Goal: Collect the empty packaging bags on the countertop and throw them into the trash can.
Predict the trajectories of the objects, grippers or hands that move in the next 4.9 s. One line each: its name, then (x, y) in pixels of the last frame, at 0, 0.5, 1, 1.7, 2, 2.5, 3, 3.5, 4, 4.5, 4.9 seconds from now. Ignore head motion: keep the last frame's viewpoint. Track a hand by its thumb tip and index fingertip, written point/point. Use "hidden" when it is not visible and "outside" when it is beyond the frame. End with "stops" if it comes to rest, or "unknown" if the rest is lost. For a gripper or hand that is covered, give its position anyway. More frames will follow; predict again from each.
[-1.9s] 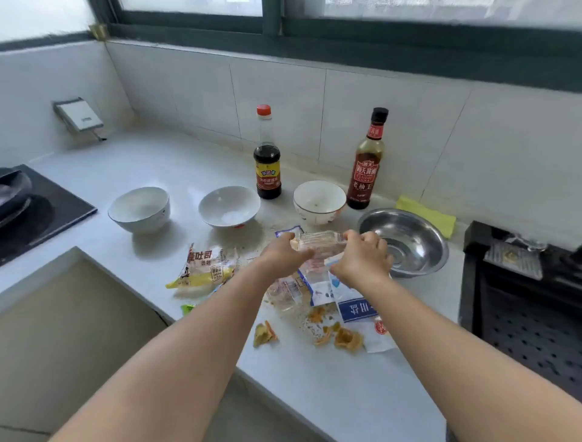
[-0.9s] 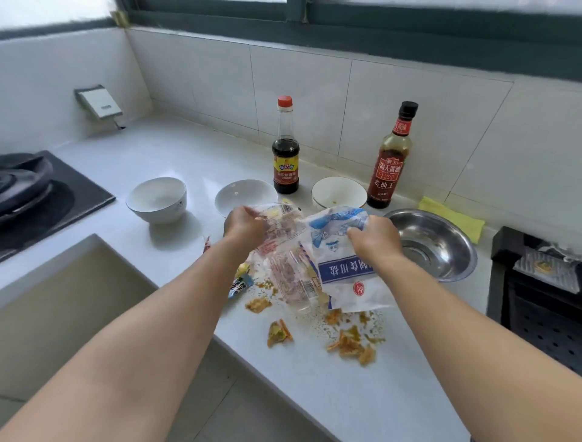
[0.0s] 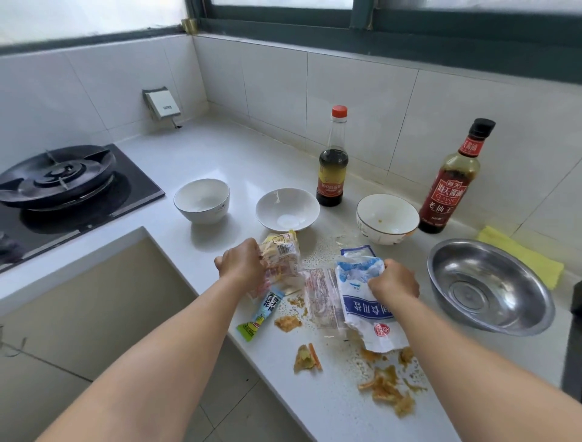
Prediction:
blue and white salt bags: (368, 303) (360, 287) (320, 315) (322, 295) (333, 291) (342, 283) (344, 268) (369, 276) (260, 230) outside outside
yellow bread wrapper: (277, 255) (252, 279) (268, 301) (247, 293) (268, 303) (280, 304) (270, 295) (271, 276) (209, 231) outside outside
clear crumpled wrapper: (277, 272) (272, 257) (282, 288) (274, 271) (286, 307) (291, 313) (286, 295) (287, 282) (238, 221) outside outside
left hand: (256, 259)/(256, 256) (258, 266)/(246, 266) (276, 297)/(266, 305) (257, 285)/(247, 286) (277, 310)/(261, 304) (277, 303)/(272, 307) (263, 296)/(261, 299) (265, 277)/(268, 284) (222, 229)/(225, 217) outside outside
right hand: (375, 278)/(381, 268) (373, 262)/(379, 261) (328, 291)/(340, 294) (330, 281)/(342, 270) (344, 278)/(354, 267) (351, 271)/(362, 261) (356, 250)/(371, 242) (376, 259)/(375, 247) (252, 222)/(260, 209) outside outside

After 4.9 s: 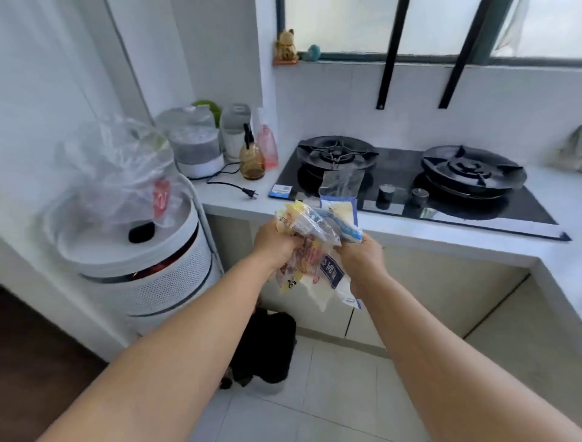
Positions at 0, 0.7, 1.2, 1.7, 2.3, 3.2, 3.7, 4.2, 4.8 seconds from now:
blue and white salt bags: (336, 255) (269, 303) (267, 329) (265, 323) hidden hidden hidden hidden hidden
yellow bread wrapper: (298, 242) (249, 307) (259, 344) (263, 354) stops
clear crumpled wrapper: (311, 242) (257, 297) (258, 342) (256, 314) hidden hidden hidden hidden hidden
left hand: (303, 242)/(306, 232) (255, 298)/(252, 296) (255, 331)/(244, 317) (253, 279)/(252, 276) (347, 191)/(350, 191) unknown
right hand: (337, 236)/(333, 234) (269, 300)/(268, 298) (260, 338)/(266, 335) (267, 278)/(265, 292) (397, 196)/(370, 213) unknown

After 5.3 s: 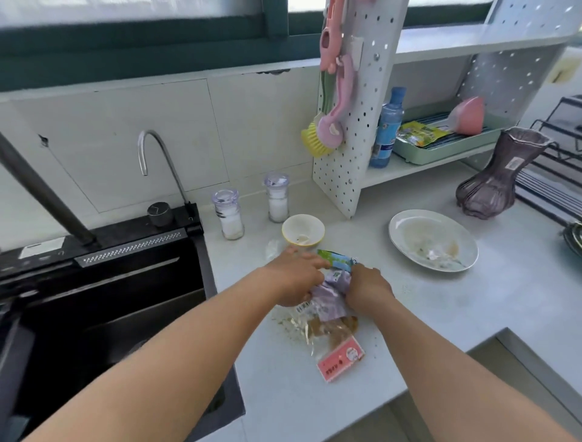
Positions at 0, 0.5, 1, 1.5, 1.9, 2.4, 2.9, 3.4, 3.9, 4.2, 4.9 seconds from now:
clear bag with red label: (326, 339) (311, 314) (283, 266) (55, 310) hidden hidden hidden hidden hidden hidden hidden
small lilac wrapper: (323, 296) (303, 279) (258, 252) (27, 294) hidden hidden hidden hidden hidden hidden hidden
bunch of lilac snack wrappers: (340, 281) (333, 252) (325, 250) (132, 282) hidden hidden hidden hidden hidden hidden hidden
left hand: (311, 290)/(321, 279) (288, 267)/(294, 265) (250, 261)/(250, 255) (32, 317)/(37, 302) unknown
right hand: (343, 279)/(354, 276) (334, 256)/(345, 258) (326, 254)/(328, 248) (123, 277)/(119, 274) unknown

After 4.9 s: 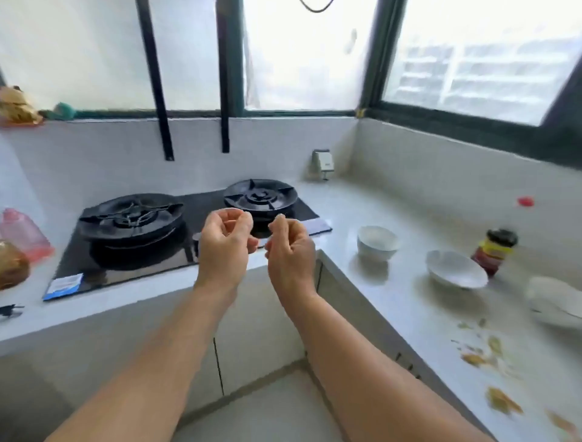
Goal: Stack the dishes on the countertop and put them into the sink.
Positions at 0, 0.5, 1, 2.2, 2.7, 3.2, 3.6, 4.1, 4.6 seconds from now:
deep white bowl: (377, 242) (377, 242) (377, 242) (426, 229) (463, 256) (457, 271) (457, 276) (455, 279) (499, 284)
shallow white bowl: (456, 270) (456, 270) (456, 270) (456, 270) (456, 270) (456, 270) (456, 270) (454, 284) (496, 287)
dark-rimmed patterned white bowl: (555, 300) (555, 300) (555, 300) (576, 309) (550, 263) (478, 253) (463, 262) (461, 266) (506, 267)
left hand: (245, 212)/(246, 213) (488, 276)/(487, 278) (450, 254)/(444, 263) (412, 238)/(421, 246) (436, 252)/(444, 262) (437, 254)/(436, 259) (441, 229)/(427, 246) (447, 237)/(438, 257) (487, 234)/(479, 257)
right hand: (278, 215)/(268, 233) (538, 286)/(515, 298) (503, 279)/(499, 286) (554, 311)/(534, 302) (553, 282)/(539, 275) (504, 262)/(492, 262) (490, 270)/(482, 277) (489, 265)/(497, 277) (546, 267)/(535, 283)

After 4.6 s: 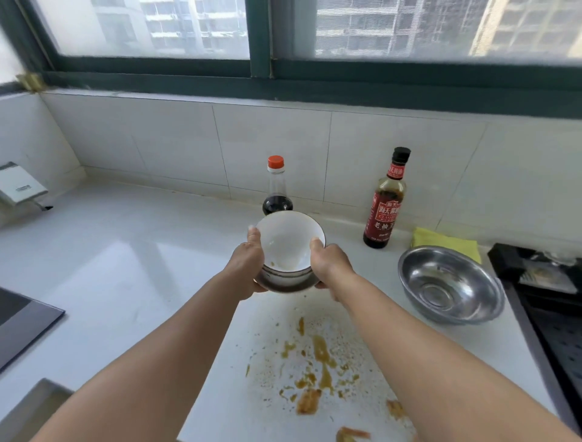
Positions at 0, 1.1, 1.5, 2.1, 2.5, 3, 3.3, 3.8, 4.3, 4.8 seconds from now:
deep white bowl: (289, 278) (458, 294) (457, 298) (455, 301) (499, 310) outside outside outside outside outside
shallow white bowl: (288, 286) (477, 302) (473, 306) (467, 311) (509, 321) outside outside outside outside outside
dark-rimmed patterned white bowl: (290, 242) (457, 259) (456, 264) (455, 268) (505, 272) outside outside outside outside outside
stainless steel basin: (450, 283) (450, 283) (450, 283) (443, 318) (478, 325) outside outside outside outside outside
left hand: (251, 225)/(261, 249) (423, 241)/(407, 262) (421, 251)/(408, 258) (431, 243)/(405, 268) (474, 241)/(438, 265) outside outside outside outside outside
right hand: (316, 237)/(318, 251) (482, 255)/(479, 270) (477, 263)/(478, 276) (474, 265)/(480, 277) (536, 269)/(539, 287) outside outside outside outside outside

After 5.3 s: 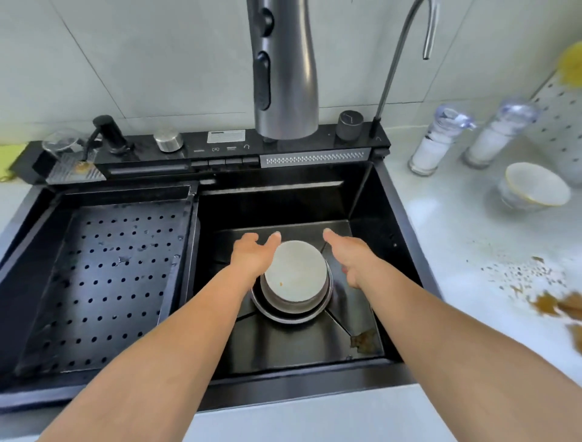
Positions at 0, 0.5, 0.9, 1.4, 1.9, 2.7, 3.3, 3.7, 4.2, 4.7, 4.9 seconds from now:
small yellow-rimmed bowl: (534, 186) (534, 186) (534, 186) (534, 186) (543, 184) outside (352, 215) (297, 247) (290, 261) (293, 266) (293, 267)
white plate: outside outside outside outside outside outside (364, 234) (307, 258) (298, 267) (300, 270) (302, 272)
left hand: (278, 229)/(257, 233) (369, 194)/(373, 201) (520, 179)/(515, 188) (564, 186)/(518, 194) (539, 200)/(517, 188) outside (322, 200)/(283, 213) (269, 237)/(243, 249) (264, 249)/(241, 258) (271, 245)/(238, 258) (275, 226)/(233, 237)
right hand: (324, 231)/(329, 246) (415, 180)/(398, 190) outside/(568, 188) outside outside outside (414, 229)/(398, 238) (352, 252)/(339, 251) (337, 274)/(326, 271) (340, 271)/(333, 276) (341, 228)/(349, 223)

